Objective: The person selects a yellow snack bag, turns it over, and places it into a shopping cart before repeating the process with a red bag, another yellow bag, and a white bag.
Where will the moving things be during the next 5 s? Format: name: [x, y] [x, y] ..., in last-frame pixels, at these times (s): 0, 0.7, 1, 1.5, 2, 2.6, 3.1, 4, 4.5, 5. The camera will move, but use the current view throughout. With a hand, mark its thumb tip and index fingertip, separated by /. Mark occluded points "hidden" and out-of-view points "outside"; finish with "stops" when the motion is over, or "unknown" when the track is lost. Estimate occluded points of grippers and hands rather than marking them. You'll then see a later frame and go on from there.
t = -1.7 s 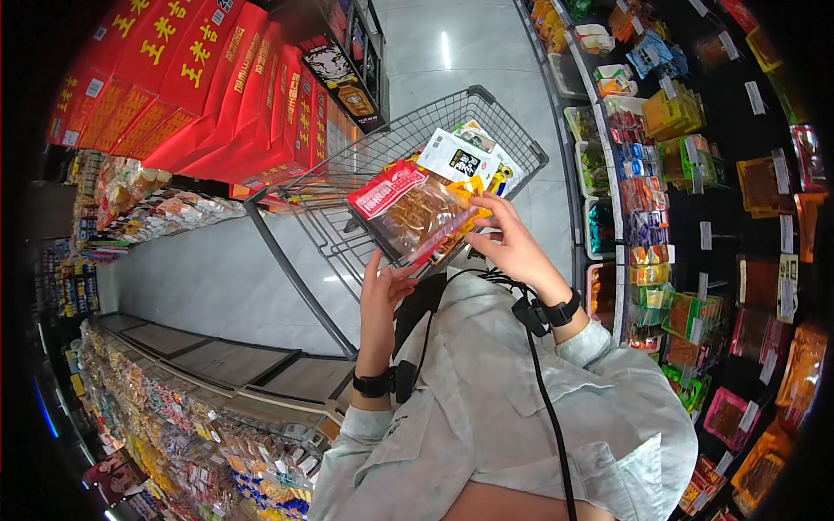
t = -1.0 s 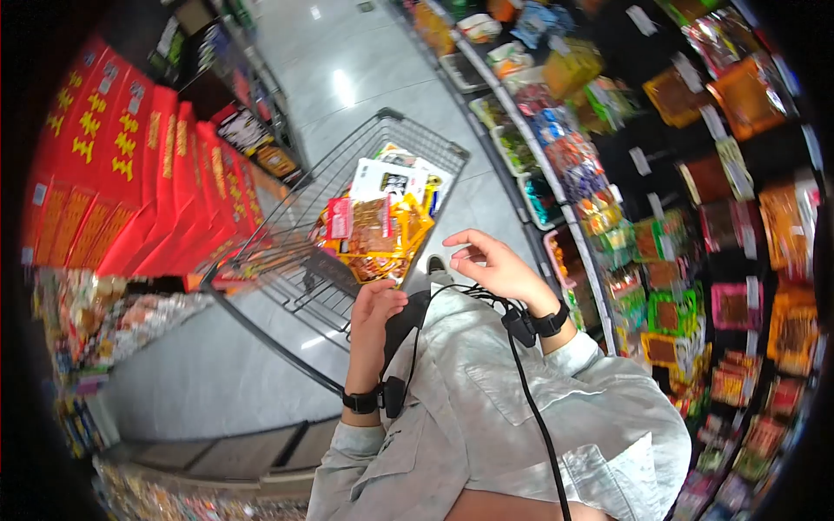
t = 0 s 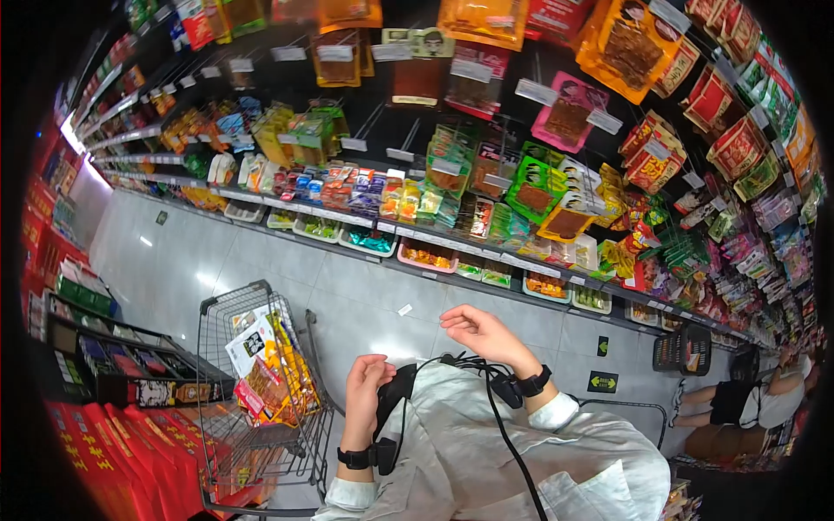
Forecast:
orange-yellow snack bag with cartoon woman: [631, 46] [631, 46] [631, 46] [631, 46] [631, 46] [637, 59] [647, 64] [565, 93] [525, 101] [495, 146]
left hand: [379, 363]/[385, 358] [485, 275]/[489, 276] [492, 224]/[495, 227] [516, 141]/[522, 137] [605, 71]/[588, 47] [627, 72]/[627, 68] [633, 72]/[632, 69] [525, 114]/[524, 104] [486, 120]/[497, 114] [522, 168]/[530, 184]
right hand: [451, 333]/[444, 320] [537, 273]/[534, 265] [553, 226]/[552, 218] [602, 135]/[603, 132] [638, 99]/[660, 93] [649, 105]/[656, 95] [657, 116]/[668, 106] [572, 137]/[576, 124] [526, 156]/[533, 130] [556, 191]/[549, 172]

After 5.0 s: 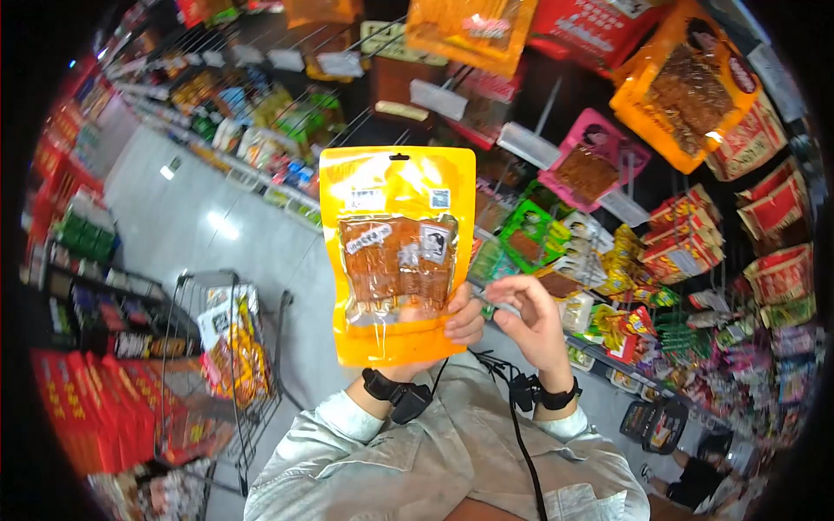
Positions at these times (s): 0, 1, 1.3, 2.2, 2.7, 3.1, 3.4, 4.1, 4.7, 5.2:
orange-yellow snack bag with cartoon woman: [397, 255] [292, 346] [253, 359] [247, 395] [248, 376] [232, 367] [220, 378] [240, 370] [242, 387] [219, 367]
left hand: [436, 290]/[445, 311] [271, 410]/[295, 428] [208, 430]/[235, 424] [197, 418]/[208, 388] [188, 398]/[205, 370] [171, 420]/[182, 397] [171, 440]/[176, 423] [175, 437]/[179, 434] [162, 414]/[164, 410] [160, 402]/[161, 399]
right hand: [493, 315]/[495, 285] [280, 415]/[280, 402] [225, 425]/[226, 416] [213, 397]/[211, 394] [214, 379]/[211, 376] [188, 402]/[186, 399] [175, 413]/[162, 384] [168, 409]/[161, 389] [150, 369]/[156, 370] [150, 352]/[148, 346]

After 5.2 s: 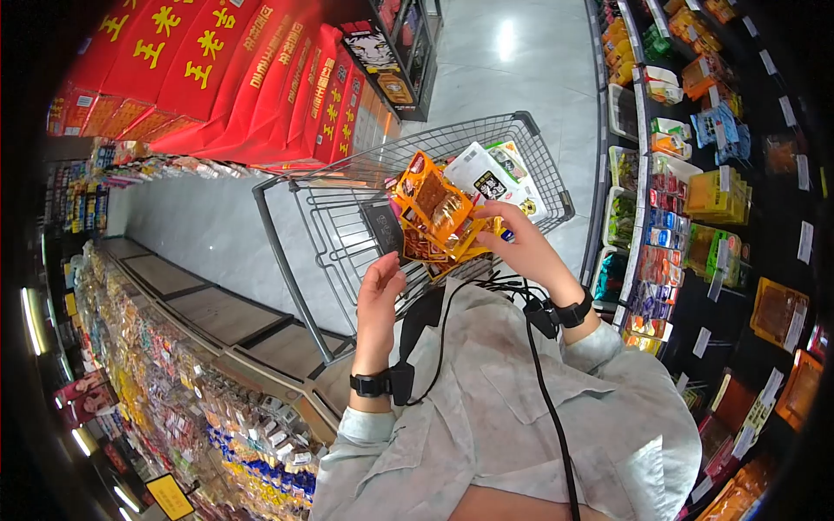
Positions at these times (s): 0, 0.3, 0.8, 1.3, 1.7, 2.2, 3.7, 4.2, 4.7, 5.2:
left hand: [398, 274]/[396, 255] [408, 293]/[414, 282] [418, 352]/[423, 348] [474, 419]/[477, 420] [504, 463]/[505, 463] [531, 494]/[532, 493] [644, 469]/[643, 468] [709, 502]/[730, 491] [718, 511]/[728, 505] [710, 520]/[721, 516]
right hand: [481, 238]/[480, 215] [477, 277]/[476, 256] [470, 412]/[479, 395] [488, 475]/[497, 463] [510, 495]/[518, 486] [534, 505]/[541, 498] [646, 518]/[651, 516] outside outside outside

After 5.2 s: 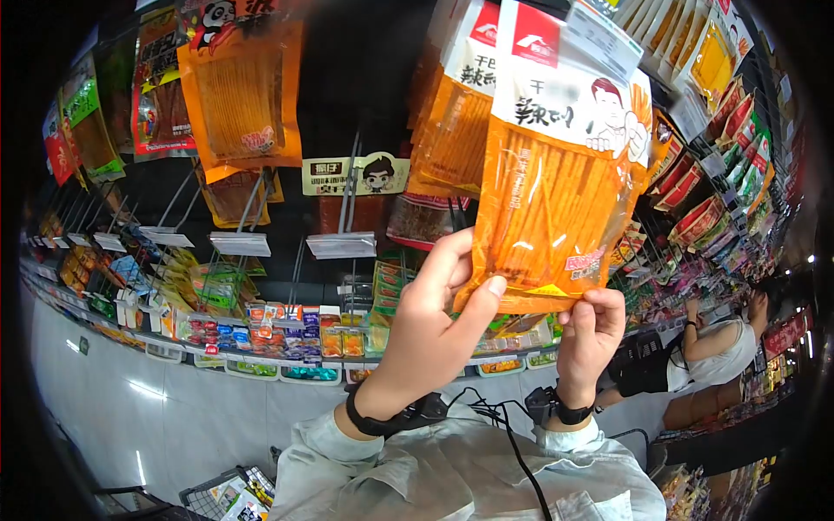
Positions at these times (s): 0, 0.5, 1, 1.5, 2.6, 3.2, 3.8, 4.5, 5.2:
white and orange bag of spicy sticks: [560, 169] [492, 253] [423, 396] [435, 412] [387, 463] [380, 516] [323, 502] outside outside
left hand: [499, 286]/[493, 234] [479, 354]/[468, 328] [495, 420]/[521, 410] [506, 463]/[534, 445] outside outside outside outside outside
right hand: [580, 302]/[586, 297] [547, 345]/[558, 307] [535, 399]/[523, 381] [533, 445]/[521, 431] outside outside outside outside outside

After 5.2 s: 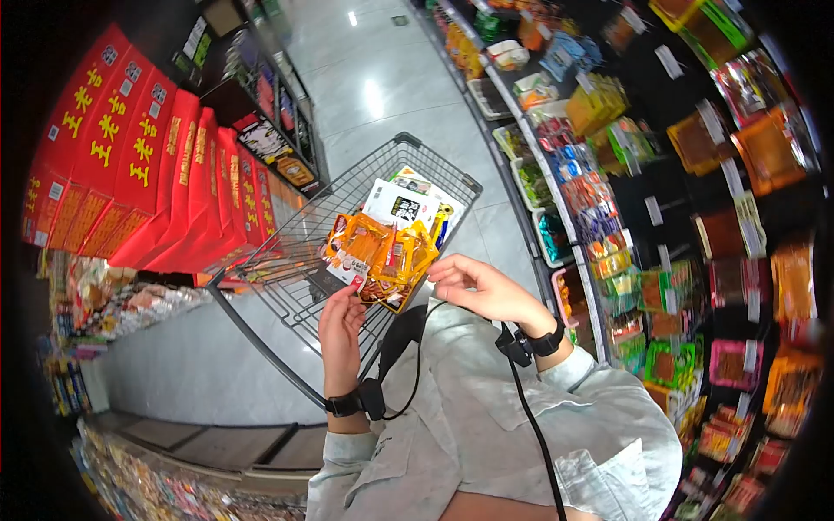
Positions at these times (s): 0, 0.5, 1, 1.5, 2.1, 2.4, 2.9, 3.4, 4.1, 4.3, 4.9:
left hand: [343, 298]/[351, 287] [437, 345]/[445, 343] [546, 405]/[550, 403] [599, 434]/[599, 434] [643, 398]/[643, 400] [630, 381]/[632, 383] [645, 401]/[647, 403] [658, 433]/[659, 435] [683, 412]/[681, 405] [686, 402]/[679, 401] [680, 404]/[669, 402]
right hand: [442, 293]/[430, 275] [516, 414]/[517, 391] [582, 462]/[585, 445] [609, 471]/[613, 457] [640, 448]/[644, 436] [641, 444]/[645, 432] [643, 455]/[648, 445] [661, 477]/[663, 470] [671, 441]/[677, 433] [672, 434]/[681, 424] [667, 425]/[667, 422]

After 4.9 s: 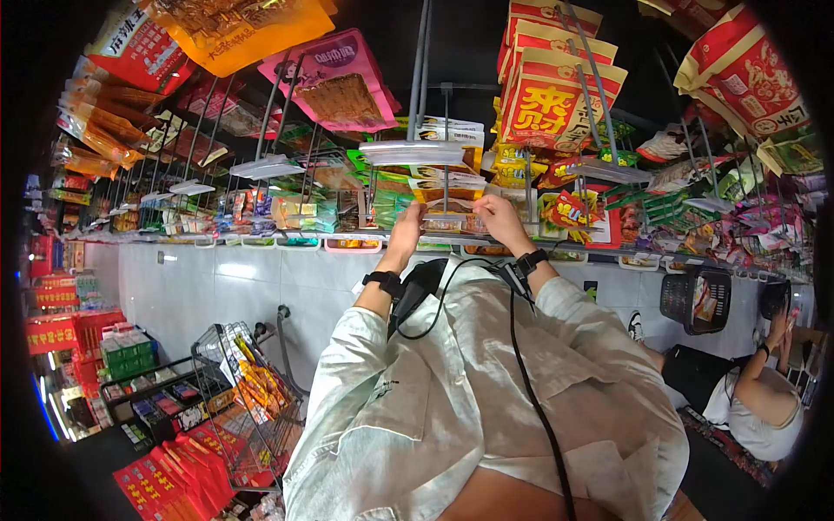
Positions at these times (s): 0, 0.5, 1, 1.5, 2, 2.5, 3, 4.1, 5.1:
white and yellow snack bag: [450, 212] [451, 264] [417, 267] [353, 295] [299, 315] [294, 348] [254, 333] [256, 392] [212, 359]
left hand: [413, 200]/[425, 206] [413, 276]/[421, 272] [356, 321]/[345, 306] [335, 372]/[288, 336] [280, 364]/[272, 347] [281, 380]/[275, 374] [258, 383]/[244, 380] [228, 420]/[233, 412] [192, 399]/[195, 392]
right hand: [477, 209]/[476, 205] [470, 239]/[473, 236] [412, 268]/[412, 261] [297, 328]/[288, 321] [238, 336]/[228, 314] [256, 341]/[250, 338] [247, 376]/[238, 370] [210, 394]/[211, 390] [178, 375]/[179, 366]

